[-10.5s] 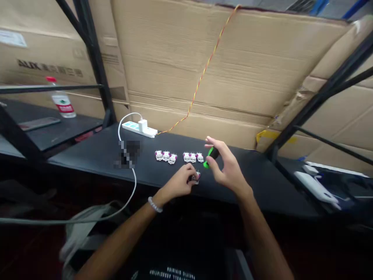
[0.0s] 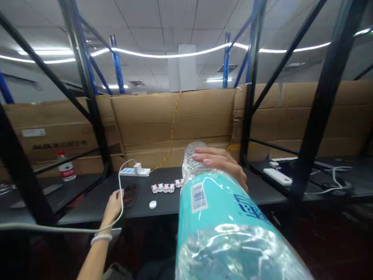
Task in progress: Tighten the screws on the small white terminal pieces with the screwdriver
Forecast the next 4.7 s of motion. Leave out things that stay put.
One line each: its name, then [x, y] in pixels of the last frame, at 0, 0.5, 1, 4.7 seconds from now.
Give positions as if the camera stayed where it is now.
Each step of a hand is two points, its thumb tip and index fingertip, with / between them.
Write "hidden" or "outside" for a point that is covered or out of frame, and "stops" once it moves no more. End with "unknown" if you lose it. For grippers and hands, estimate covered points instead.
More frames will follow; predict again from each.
large water bottle with teal label: [221, 214] [219, 211] [222, 213] [146, 259]
white bottle cap: [153, 205] hidden hidden [139, 240]
right hand: [209, 180]/[203, 164] [208, 182]/[205, 166] [211, 182]/[210, 166] outside/[141, 269]

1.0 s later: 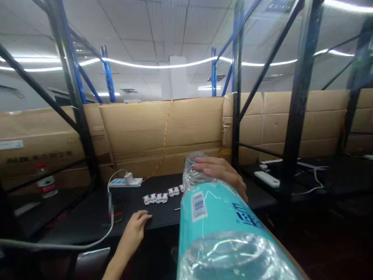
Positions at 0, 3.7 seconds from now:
large water bottle with teal label: [219, 219] outside
left hand: [149, 220]/[153, 217] [129, 254]/[139, 239]
right hand: [206, 189]/[204, 173] outside

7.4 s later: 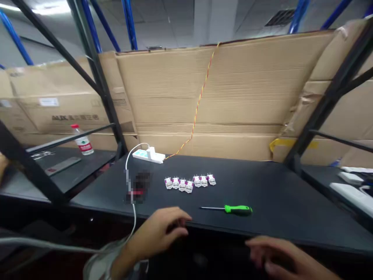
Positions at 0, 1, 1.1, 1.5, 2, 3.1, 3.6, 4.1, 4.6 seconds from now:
green and black screwdriver: [231, 209] [256, 194] [263, 196] [254, 197] [251, 198] [249, 201] [249, 200] [236, 194] [238, 196]
small white terminal piece: [189, 187] [204, 210] [212, 210] [219, 212] stops
left hand: [185, 228]/[190, 219] [203, 217]/[208, 206] [212, 217]/[217, 207] [220, 218]/[223, 207] [220, 218]/[224, 207] [221, 219]/[224, 207] [220, 218]/[224, 207] [221, 218]/[224, 208] [219, 216]/[223, 208]

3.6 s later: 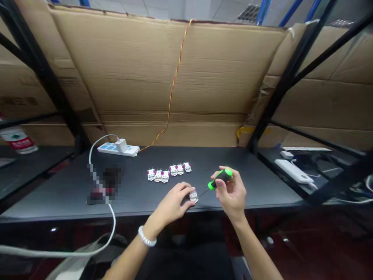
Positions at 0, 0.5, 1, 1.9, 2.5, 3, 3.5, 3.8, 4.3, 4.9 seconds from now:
green and black screwdriver: [216, 182] [205, 178] [206, 180] [202, 176] [201, 176] [198, 175] [201, 176] stops
right hand: [217, 177]/[220, 169] [207, 173]/[204, 162] [206, 170]/[205, 159] [204, 168]/[201, 151] [205, 165]/[201, 153] [201, 167]/[196, 154] [201, 167]/[202, 155] [199, 168]/[202, 156] [204, 167]/[201, 152] [203, 167]/[202, 153]

